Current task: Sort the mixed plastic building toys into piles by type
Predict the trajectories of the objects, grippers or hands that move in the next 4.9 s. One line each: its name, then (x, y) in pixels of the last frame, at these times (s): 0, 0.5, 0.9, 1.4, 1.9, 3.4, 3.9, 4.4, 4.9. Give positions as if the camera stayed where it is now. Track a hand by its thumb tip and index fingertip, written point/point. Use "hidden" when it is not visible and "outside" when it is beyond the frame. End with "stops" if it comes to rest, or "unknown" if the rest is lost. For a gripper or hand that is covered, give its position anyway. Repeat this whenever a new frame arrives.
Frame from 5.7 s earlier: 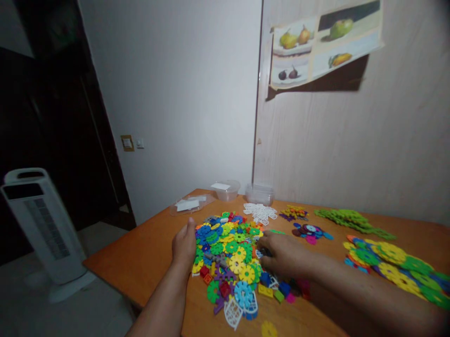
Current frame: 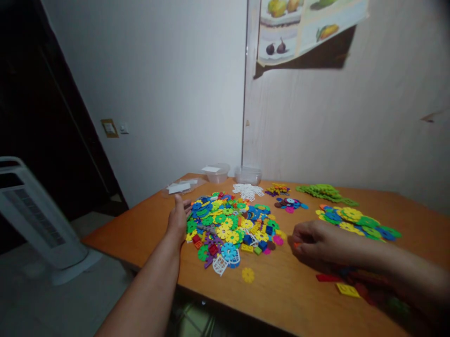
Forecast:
small orange brick: (297, 246) (327, 261) (326, 262) stops
blue square brick: (262, 245) (262, 245) (262, 245) (267, 243) (342, 261) hidden (336, 270) stops
small blue brick: (270, 230) (270, 230) (270, 230) (270, 230) (270, 230) (291, 222) (342, 256) hidden hidden
small dark blue brick: hidden hidden hidden hidden hidden (268, 229) (268, 229) (268, 229) (299, 229)
right hand: (297, 252)/(301, 253) (331, 270)/(328, 265) (295, 250)/(293, 248) (272, 248)/(271, 245) (347, 266)/(343, 261) (293, 231)/(289, 226) (346, 261)/(341, 257) (280, 235)/(277, 232) (304, 237)/(301, 232)

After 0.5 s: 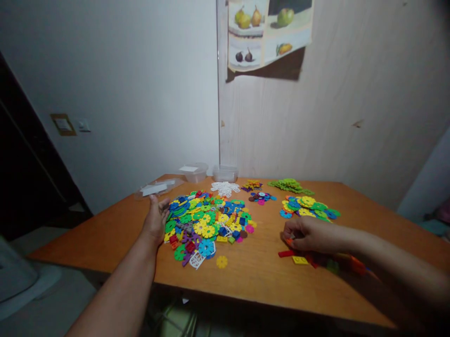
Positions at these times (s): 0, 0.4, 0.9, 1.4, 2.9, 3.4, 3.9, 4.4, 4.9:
blue square brick: (236, 235) (236, 235) (241, 234) (299, 240) hidden (296, 248) stops
small blue brick: (243, 222) (243, 222) (243, 222) (243, 222) (261, 213) (301, 236) hidden hidden hidden
small dark blue brick: hidden hidden hidden hidden (243, 221) (243, 221) (243, 221) (268, 218) (291, 237)
right hand: (291, 249)/(290, 245) (264, 236)/(263, 235) (246, 238)/(245, 235) (303, 243)/(301, 241) (262, 220)/(259, 217) (303, 240)/(300, 237) (252, 226)/(251, 224) (271, 224)/(269, 221) (294, 237)/(292, 235)

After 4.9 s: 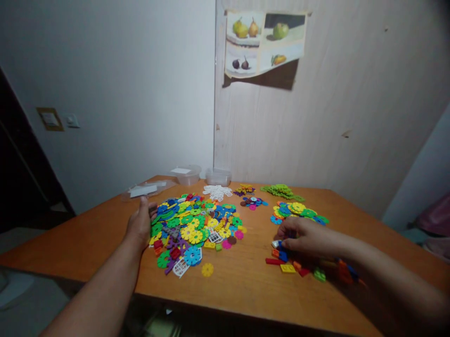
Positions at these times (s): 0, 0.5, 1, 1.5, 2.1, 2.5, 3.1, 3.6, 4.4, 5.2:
tiny yellow brick: hidden (242, 223) (255, 226) (286, 235) hidden hidden hidden hidden hidden hidden
small yellow brick: hidden hidden hidden hidden (228, 225) (231, 227) (297, 241) hidden hidden hidden
flat yellow brick: hidden hidden hidden hidden hidden hidden hidden hidden (215, 230) (265, 248)
right hand: (283, 244)/(281, 242) (248, 230)/(240, 228) (261, 231)/(262, 230) (292, 240)/(294, 240) (238, 229)/(229, 227) (240, 230)/(237, 230) (304, 245)/(305, 245) (273, 229)/(272, 230) (224, 234)/(222, 230) (273, 249)/(273, 249)

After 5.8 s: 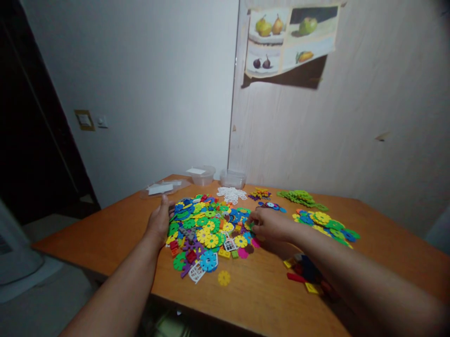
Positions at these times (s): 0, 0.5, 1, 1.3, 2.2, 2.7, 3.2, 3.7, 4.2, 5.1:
tiny orange brick: hidden hidden hidden hidden hidden (241, 225) (248, 228) (302, 265) (299, 267) (300, 269)
right hand: (257, 230)/(253, 229) (241, 231)/(240, 227) (233, 238)/(240, 231) (238, 234)/(242, 230) (296, 258)/(289, 256) (246, 227)/(245, 225) (251, 229)/(253, 229) (308, 267)/(307, 267) (308, 270)/(303, 268) (255, 234)/(259, 230)

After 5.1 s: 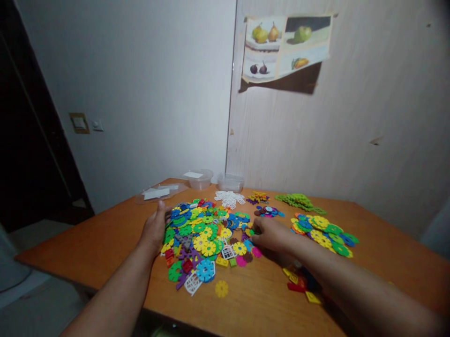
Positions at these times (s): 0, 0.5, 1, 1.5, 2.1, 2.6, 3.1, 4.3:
green snowflake disc: (250, 231) (283, 218) (334, 219) (333, 227) hidden hidden hidden hidden
small blue button: hidden hidden hidden hidden hidden (246, 227) (255, 217) hidden
right hand: (254, 240)/(257, 236) (287, 219)/(288, 223) (335, 216)/(340, 225) (329, 216)/(332, 224) (250, 233)/(251, 231) (248, 231)/(249, 231) (258, 218)/(259, 222) (261, 226)/(261, 226)

